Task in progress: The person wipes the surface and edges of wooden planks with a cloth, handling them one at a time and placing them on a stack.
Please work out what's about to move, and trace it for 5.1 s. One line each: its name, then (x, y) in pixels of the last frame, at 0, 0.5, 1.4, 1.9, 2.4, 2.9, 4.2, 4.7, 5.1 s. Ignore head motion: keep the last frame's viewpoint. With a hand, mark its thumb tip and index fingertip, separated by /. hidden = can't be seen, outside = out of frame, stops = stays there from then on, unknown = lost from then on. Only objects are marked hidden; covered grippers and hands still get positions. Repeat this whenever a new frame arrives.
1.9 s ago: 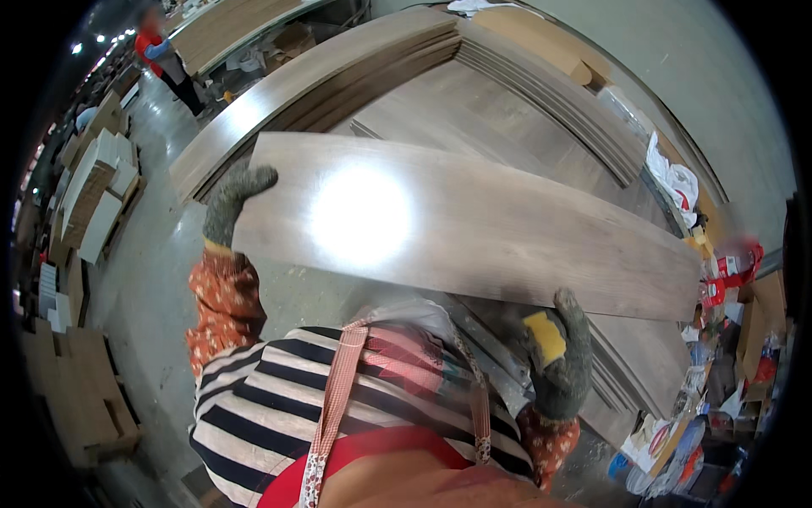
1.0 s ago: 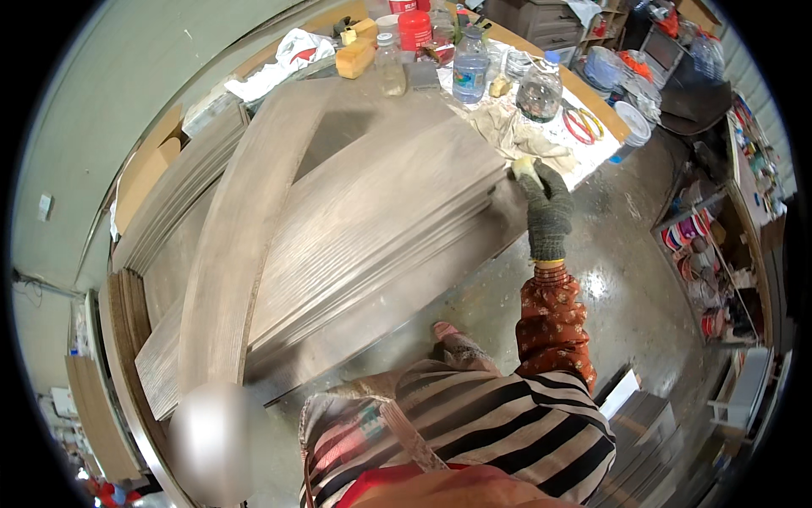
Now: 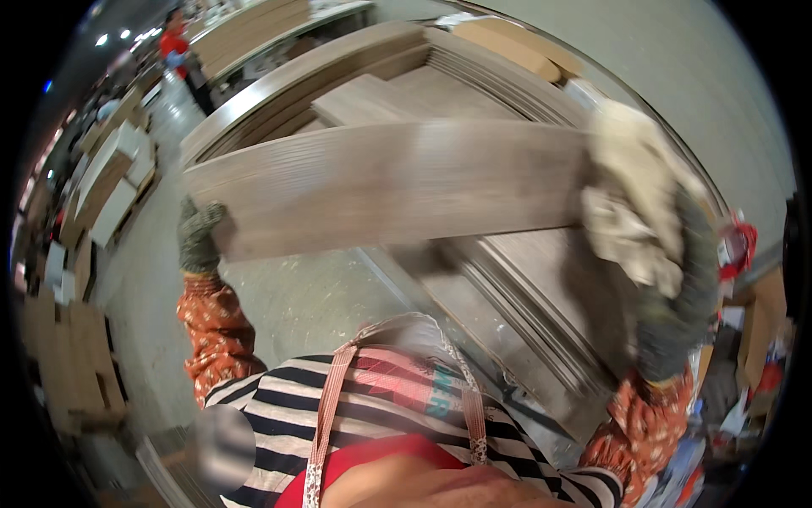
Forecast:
grey-brown wooden plank: (406, 184) (390, 170) (376, 175) (353, 145) (375, 144) (368, 138) outside stops
cream wiping cloth: (631, 197) (646, 116) hidden hidden hidden hidden (691, 277) stops
left hand: (216, 202)/(212, 181) (229, 209)/(229, 179) (228, 180)/(241, 172) (226, 189)/(234, 183) (266, 175)/(259, 184) (265, 171)/(274, 162) (376, 80)/(380, 41) (423, 84)/(442, 68) (399, 84)/(424, 66)
right hand: (663, 264)/(700, 212) (633, 136)/(635, 111) (462, 151)/(426, 121) (412, 140)/(371, 119) (440, 136)/(396, 111) (447, 259)/(430, 222) (614, 499)/(632, 487) (670, 471)/(679, 464) (680, 423)/(696, 403)

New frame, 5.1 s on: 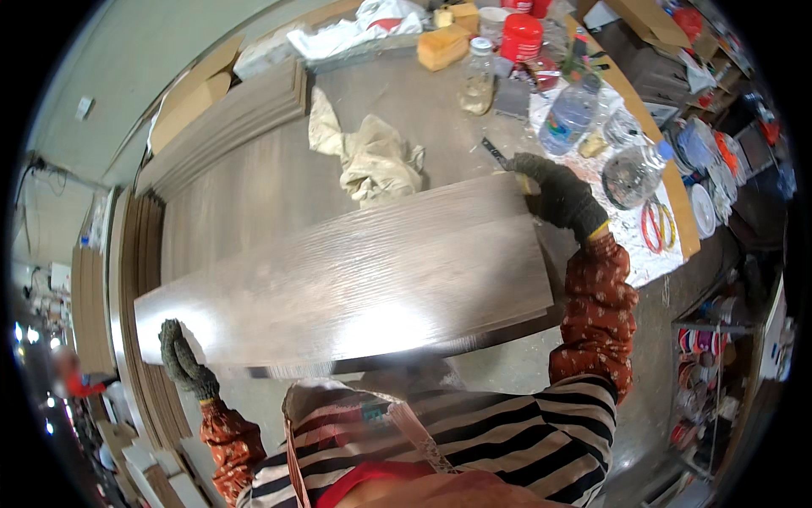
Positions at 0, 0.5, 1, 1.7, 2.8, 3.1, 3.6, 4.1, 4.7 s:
yellow sanding sponge: (525, 184) (572, 144) (355, 204) (166, 275) (123, 333) (216, 325) (147, 357) (148, 351) (199, 353)
left hand: (176, 342)/(171, 323) (180, 335)/(176, 316) (180, 348)/(170, 329) (190, 342)/(166, 331) (187, 352)/(176, 335) (138, 306)/(132, 290) (146, 302)/(146, 283) (147, 299)/(146, 282) (147, 303)/(146, 290)
right hand: (526, 188)/(518, 160) (571, 170)/(573, 134) (360, 222)/(339, 195) (160, 288)/(162, 266) (122, 347)/(122, 335) (226, 348)/(202, 327) (158, 373)/(145, 364) (167, 375)/(146, 362) (212, 380)/(189, 368)

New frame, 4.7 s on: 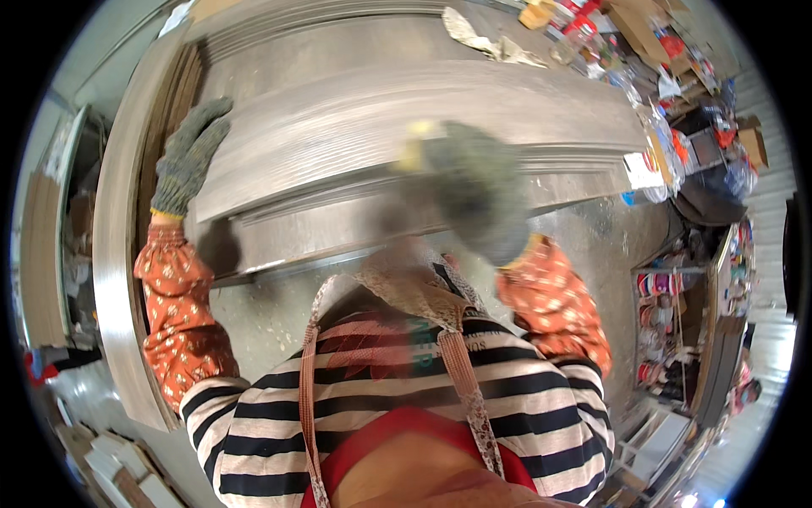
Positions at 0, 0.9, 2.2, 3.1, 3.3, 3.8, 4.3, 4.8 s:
grey-brown wooden plank: (412, 112) (412, 112) (412, 112) (379, 95) (395, 98) (351, 98) (384, 95) (494, 84)
yellow sanding sponge: (416, 146) (627, 141) (594, 53) (632, 81) (642, 90) (319, 143) (348, 127) (520, 82)
left hand: (223, 129)/(229, 108) (502, 109)/(506, 77) (351, 98)/(334, 70) (164, 170)/(155, 158) (179, 179)/(177, 158) (199, 161)/(193, 155) (179, 182)/(184, 166) (339, 60)/(326, 26)
right hand: (447, 172)/(436, 145) (619, 157)/(623, 141) (595, 54)/(591, 49) (628, 81)/(628, 76) (647, 97)/(647, 85) (333, 153)/(316, 138) (370, 133)/(359, 121) (535, 98)/(525, 75)

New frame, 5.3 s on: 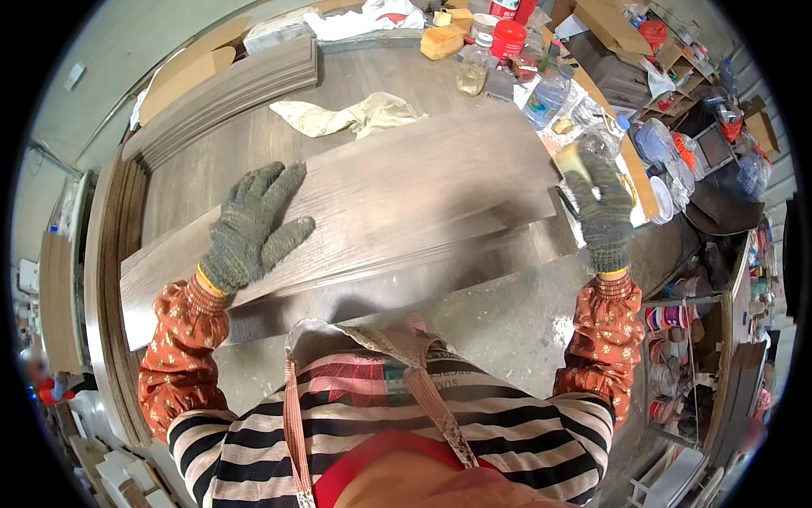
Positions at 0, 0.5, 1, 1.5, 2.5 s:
grey-brown wooden plank: (368, 203) (335, 209) (207, 263) (180, 270) (148, 285)
yellow sanding sponge: (570, 160) (515, 78) (244, 181) (325, 132) (134, 207)
left hand: (302, 224)/(295, 169) (296, 225)/(283, 174) (216, 301)/(187, 269) (206, 303)/(180, 276) (153, 319)/(138, 308)
right hand: (576, 175)/(581, 153) (526, 84)/(521, 71) (254, 188)/(245, 174) (320, 133)/(323, 119) (133, 213)/(135, 194)

